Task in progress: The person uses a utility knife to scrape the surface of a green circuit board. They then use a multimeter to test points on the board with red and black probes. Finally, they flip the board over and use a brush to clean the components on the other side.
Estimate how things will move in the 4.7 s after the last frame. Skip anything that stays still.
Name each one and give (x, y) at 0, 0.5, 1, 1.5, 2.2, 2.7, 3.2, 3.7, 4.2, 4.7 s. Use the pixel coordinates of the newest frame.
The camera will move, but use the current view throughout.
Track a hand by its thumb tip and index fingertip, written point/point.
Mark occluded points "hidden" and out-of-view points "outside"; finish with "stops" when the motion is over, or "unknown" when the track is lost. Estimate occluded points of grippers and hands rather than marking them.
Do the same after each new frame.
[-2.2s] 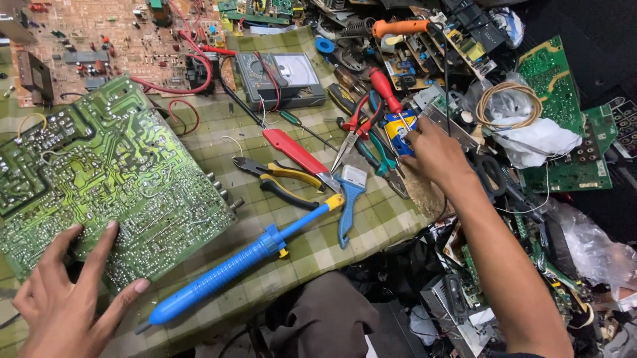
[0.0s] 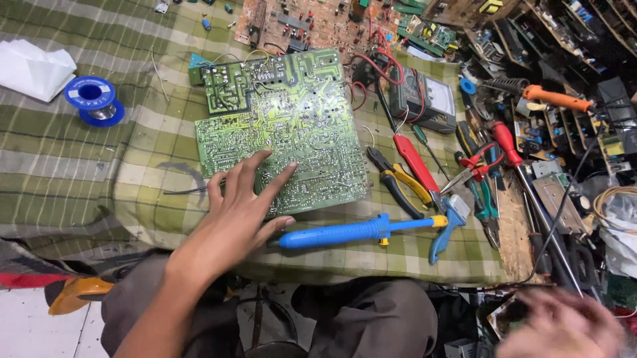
red utility knife: (418, 169) (413, 155) (501, 119) (371, 151) (374, 175) (382, 178) (385, 178) (390, 181) stops
left hand: (291, 221)/(293, 163) (281, 215)/(283, 156) (269, 218)/(268, 154) (270, 221)/(265, 157) (264, 226)/(262, 167) (264, 230)/(260, 169) (265, 232)/(262, 168) (270, 234)/(264, 168) (271, 238)/(267, 167) (272, 234)/(255, 161)
right hand: (589, 307)/(578, 299) (406, 164)/(423, 162) (470, 121)/(492, 101) (315, 143)/(325, 127) (309, 157)/(318, 152) (313, 163)/(321, 159) (316, 162)/(324, 159) (319, 166)/(325, 164) stops

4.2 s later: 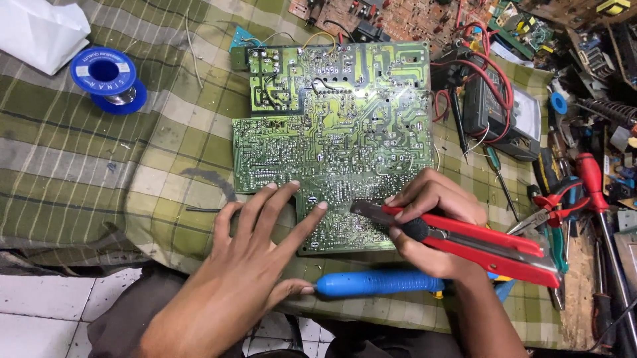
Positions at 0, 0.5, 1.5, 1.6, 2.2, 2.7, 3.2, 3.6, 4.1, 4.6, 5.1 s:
red utility knife: (466, 242) (468, 244) (412, 261) (411, 263) (410, 262) (414, 263) (420, 264) (421, 264) (427, 272) (368, 302) (386, 306)
left hand: (311, 288)/(322, 208) (313, 286)/(308, 198) (301, 274)/(307, 199) (301, 273)/(306, 199) (300, 274)/(305, 200) (299, 274)/(304, 199) (299, 274)/(304, 201) (300, 274)/(304, 200) (301, 274)/(305, 201) (303, 268)/(312, 197) (303, 268)/(313, 198)
right hand: (393, 224)/(401, 221) (393, 227)/(404, 222) (349, 243)/(364, 232) (350, 245)/(360, 235) (349, 243)/(362, 235) (351, 243)/(364, 234) (356, 242)/(369, 237) (355, 243)/(369, 235) (358, 247)/(370, 241) (360, 340)/(380, 329) (365, 310)/(382, 303)

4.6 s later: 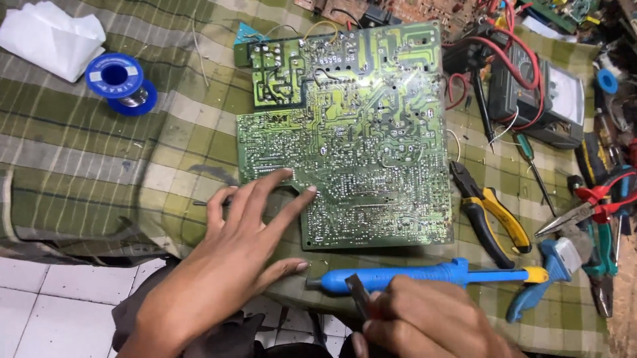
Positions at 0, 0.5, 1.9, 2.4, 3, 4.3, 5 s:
red utility knife: (362, 300) (381, 305) (413, 255) (417, 254) (428, 253) hidden (570, 201)
left hand: (305, 263)/(311, 191) (305, 263)/(313, 192) (295, 278)/(293, 201) (297, 277)/(299, 204) (297, 276)/(300, 208) (310, 251)/(320, 206) (323, 247)/(331, 205)
right hand: (351, 339)/(374, 329) (358, 308)/(377, 301) (351, 228)/(365, 226) (351, 235)/(366, 229) (358, 236)/(370, 230) (567, 115)/(605, 91) (567, 118)/(581, 120)

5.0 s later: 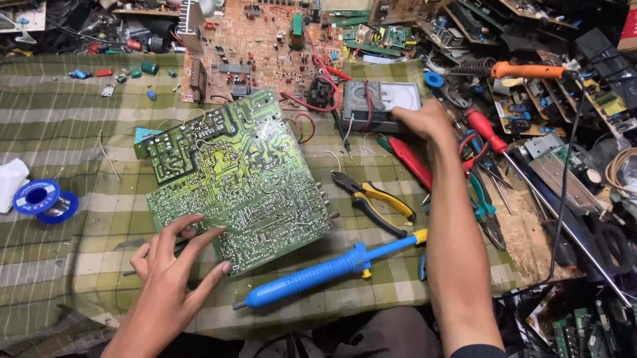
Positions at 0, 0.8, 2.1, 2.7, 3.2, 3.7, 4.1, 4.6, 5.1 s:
grey analog multimeter: (381, 105) (478, 48) (413, 91) (394, 104) stops
red test probe: (337, 73) hidden (46, 143) (265, 112) (198, 107) (234, 185) (239, 192) (252, 196) (243, 197)
black test probe: (341, 132) hidden (178, 216) (269, 100) (368, 158) (317, 180) (325, 196) (320, 203) (321, 202)
left hand: (227, 269)/(226, 234) (327, 235)/(315, 177) (112, 40)/(100, 92) (274, 163)/(295, 109) (178, 145)/(208, 125) (182, 196)/(180, 197) (179, 193)/(176, 187) (198, 198)/(187, 188) (196, 204)/(178, 191)
right hand: (393, 114)/(411, 112) (545, 49)/(542, 52) (451, 94)/(451, 96) (380, 145)/(354, 137) (339, 238)/(323, 253) (245, 208)/(250, 206) (240, 210)/(251, 209) (231, 213)/(242, 212) (232, 215)/(244, 213)

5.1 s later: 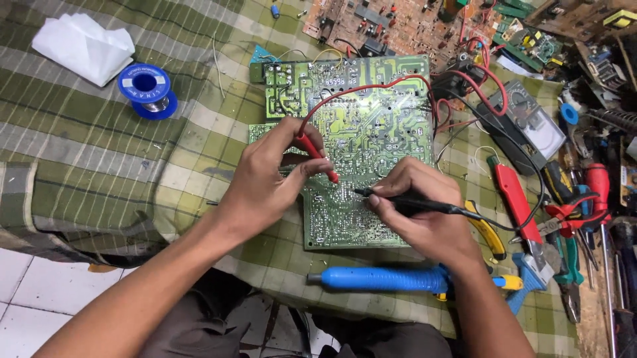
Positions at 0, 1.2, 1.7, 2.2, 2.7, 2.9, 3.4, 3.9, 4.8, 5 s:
red test probe: (318, 159) (321, 165) (324, 170) (321, 166) (320, 163) (320, 162) (320, 161) (320, 157) (303, 113) (299, 114)
black test probe: (410, 201) (407, 204) (407, 205) (408, 204) (407, 204) (408, 205) (408, 203) (407, 204) (396, 105) (389, 106)
left hand: (329, 166)/(319, 146) (331, 175)/(323, 153) (336, 181)/(323, 159) (333, 175)/(323, 156) (331, 170)/(320, 152) (332, 168)/(321, 150) (332, 169)/(319, 150) (333, 163)/(318, 146) (313, 117)/(305, 109) (310, 117)/(300, 108)
right hand: (367, 197)/(381, 198) (367, 200)/(380, 204) (368, 199)/(382, 205) (368, 197)/(382, 205) (369, 197)/(383, 203) (367, 197)/(379, 203) (367, 197)/(380, 201) (367, 197)/(379, 197) (339, 117)/(351, 114) (353, 113)/(362, 110)

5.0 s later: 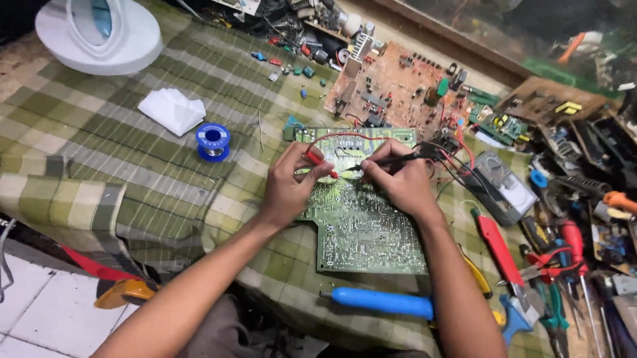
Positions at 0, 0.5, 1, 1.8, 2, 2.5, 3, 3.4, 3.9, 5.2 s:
right hand: (360, 164)/(367, 163) (359, 169)/(364, 166) (357, 168)/(363, 167) (357, 168)/(362, 168) (358, 168)/(363, 169) (359, 168)/(365, 168) (358, 174)/(362, 172) (356, 176)/(363, 175) stops

